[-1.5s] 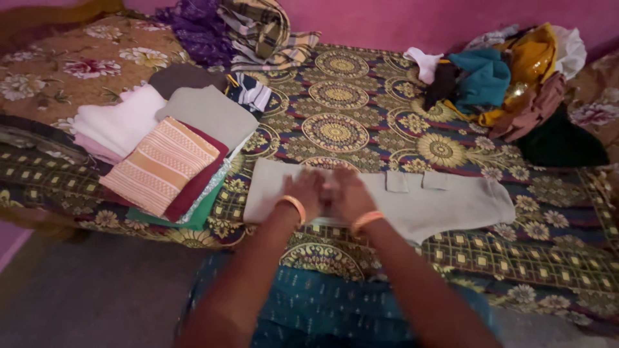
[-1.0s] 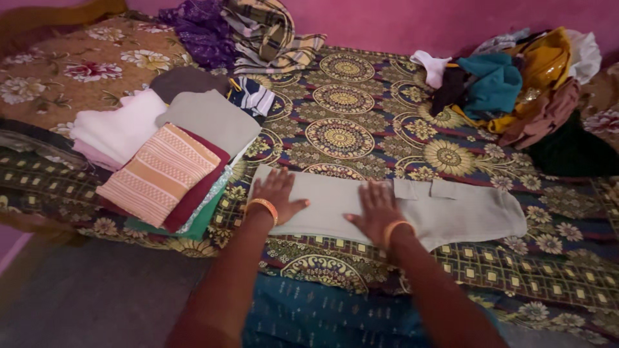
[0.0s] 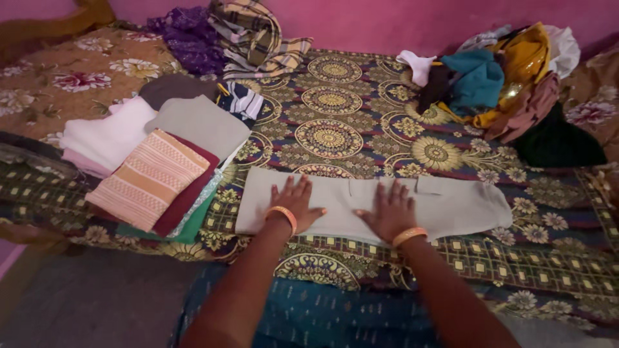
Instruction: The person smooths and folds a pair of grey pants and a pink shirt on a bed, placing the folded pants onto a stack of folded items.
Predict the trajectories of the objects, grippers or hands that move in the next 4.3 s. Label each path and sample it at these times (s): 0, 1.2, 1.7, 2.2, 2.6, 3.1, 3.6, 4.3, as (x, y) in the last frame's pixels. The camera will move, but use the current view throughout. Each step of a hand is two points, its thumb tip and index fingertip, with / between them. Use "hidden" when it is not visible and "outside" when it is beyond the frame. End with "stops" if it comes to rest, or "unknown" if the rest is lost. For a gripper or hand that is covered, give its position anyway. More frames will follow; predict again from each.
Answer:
grey pants: (372, 205) (370, 203) (376, 202) (370, 204) (369, 205) (371, 208) (334, 201) (337, 203)
left hand: (326, 211)/(309, 179) (296, 197)/(278, 171) (302, 217)/(278, 187) (335, 209)/(322, 180) (316, 201)/(303, 171) (316, 207)/(302, 180) (300, 180)/(288, 175) (330, 204)/(324, 182)
right hand: (359, 206)/(386, 179) (355, 204)/(378, 176) (370, 227)/(386, 202) (380, 200)/(410, 176) (428, 193)/(447, 183) (461, 201)/(491, 209) (344, 230)/(337, 215) (352, 231)/(367, 207)

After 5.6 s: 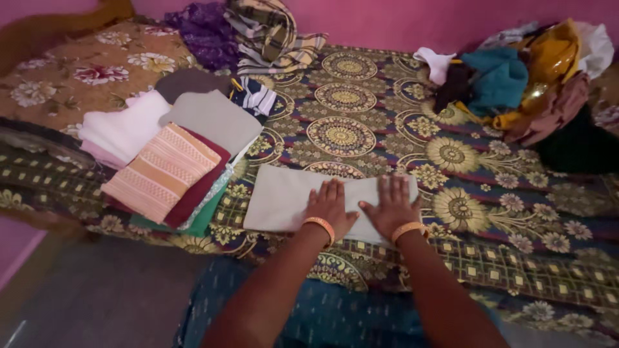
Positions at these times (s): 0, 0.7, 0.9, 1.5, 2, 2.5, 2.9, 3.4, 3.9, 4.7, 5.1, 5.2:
grey pants: (350, 201) (364, 199) (366, 200) (376, 200) (355, 180) (308, 183) (308, 182) (311, 184) (316, 190) (317, 188) (320, 192) (319, 195)
left hand: (359, 210)/(340, 177) (356, 196)/(340, 171) (354, 199)/(345, 175) (383, 197)/(359, 179) (321, 163)/(345, 172) (285, 189)/(276, 168) (278, 189)/(262, 176) (296, 175)/(293, 158) (309, 189)/(310, 161) (312, 209)/(281, 183) (302, 158)/(297, 144) (311, 162)/(301, 145)
right hand: (362, 199)/(386, 171) (385, 221)/(402, 201) (387, 223)/(404, 205) (411, 206)/(407, 197) (351, 178)/(361, 154) (313, 187)/(313, 173) (299, 226)/(306, 190) (315, 190)/(326, 170) (311, 191)/(326, 164) (335, 214)/(358, 202) (336, 161)/(340, 158) (326, 157)/(327, 150)

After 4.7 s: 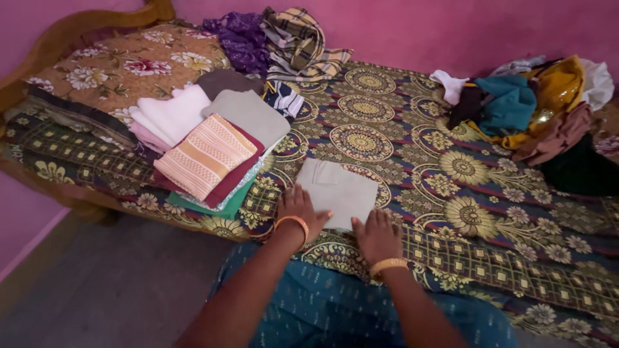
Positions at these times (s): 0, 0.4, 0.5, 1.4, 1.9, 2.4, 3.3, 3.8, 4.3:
grey pants: (337, 193) (339, 197) (336, 200) (332, 200) (340, 197) (336, 190) (361, 208) (363, 204) (331, 119)
left hand: (332, 212)/(303, 186) (325, 164)/(321, 152) (332, 169)/(323, 153) (332, 182)/(318, 161) (339, 204)/(305, 167) (323, 181)/(311, 169) (368, 243)/(363, 207) (357, 233)/(363, 223) (324, 96)/(315, 82)
right hand: (353, 218)/(373, 210) (356, 169)/(359, 168) (346, 166)/(347, 160) (337, 184)/(350, 166) (349, 208)/(380, 191) (355, 208)/(375, 193) (375, 212)/(386, 193) (382, 223)/(389, 208) (349, 168)/(363, 155)

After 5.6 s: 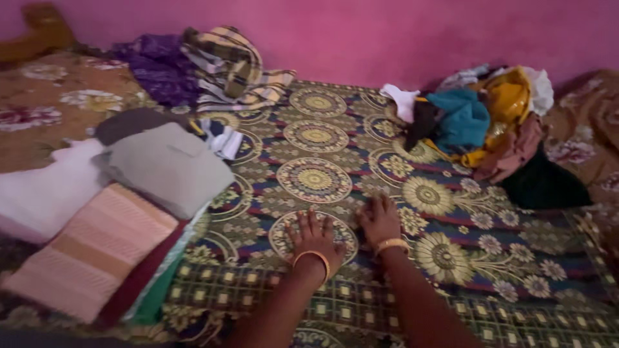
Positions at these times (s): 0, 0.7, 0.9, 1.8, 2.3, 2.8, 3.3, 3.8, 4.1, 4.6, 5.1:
pink printed t-shirt: (513, 152) (502, 158) (496, 165) (337, 265) (334, 270) (399, 244) (347, 152) (336, 255) (342, 252) stops
left hand: (346, 248)/(326, 214) (361, 232)/(341, 202) (361, 232)/(342, 204) (298, 252)/(295, 242) (288, 222)/(295, 214) (304, 241)/(303, 201) (262, 111)/(237, 65) (287, 291)/(283, 286) (320, 279)/(317, 271) (325, 279)/(324, 277) (325, 274)/(325, 269)
right hand: (355, 213)/(369, 197) (456, 185)/(465, 177) (444, 204)/(444, 200) (380, 242)/(381, 231) (344, 213)/(343, 190) (477, 103)/(488, 88) (466, 98)/(437, 82) (375, 291)/(376, 272) (342, 303)/(343, 296) (348, 317)/(345, 298) (349, 319)/(344, 300)

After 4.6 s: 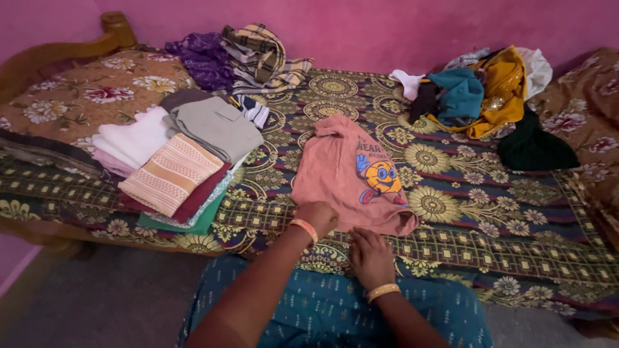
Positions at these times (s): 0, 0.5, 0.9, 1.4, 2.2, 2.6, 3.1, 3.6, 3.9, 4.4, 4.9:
pink printed t-shirt: (348, 179) (350, 179) (355, 164) (354, 83) (352, 117) (328, 189) (329, 192) stops
left hand: (337, 221)/(335, 221) (336, 218)/(337, 216) (325, 118)/(320, 115) outside (267, 115)/(263, 118) (267, 235)/(269, 228) (283, 222)/(278, 220) (316, 223)/(304, 199) (307, 226)/(288, 201) (308, 236)/(291, 207) (307, 229)/(291, 201)
right hand: (354, 245)/(352, 232) (354, 246)/(351, 232) (340, 232)/(352, 215) (493, 58)/(498, 57) (459, 127)/(454, 124) (386, 247)/(388, 241) (381, 224)/(385, 219) (342, 220)/(359, 201) (365, 223)/(389, 204) (401, 244)/(398, 237) (393, 258)/(392, 253)

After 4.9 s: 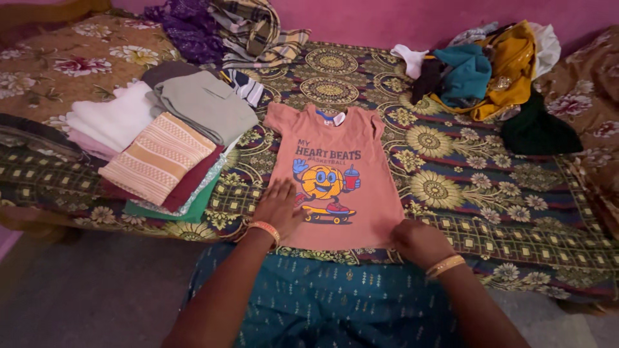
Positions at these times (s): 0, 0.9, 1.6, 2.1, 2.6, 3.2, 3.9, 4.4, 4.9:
left hand: (308, 212)/(291, 182) (357, 213)/(348, 185) (316, 153)/(295, 130) (282, 120)/(264, 104) (270, 113)/(264, 105) (270, 99)/(263, 86) (313, 124)/(288, 102) (286, 106)/(274, 95) (306, 114)/(295, 100)
right hand: (397, 243)/(396, 236) (369, 215)/(369, 208) (346, 158)/(372, 139) (389, 125)/(401, 125) (394, 125)/(401, 128) (403, 119)/(412, 116) (361, 123)/(383, 107) (397, 112)/(408, 110) (378, 118)/(398, 106)

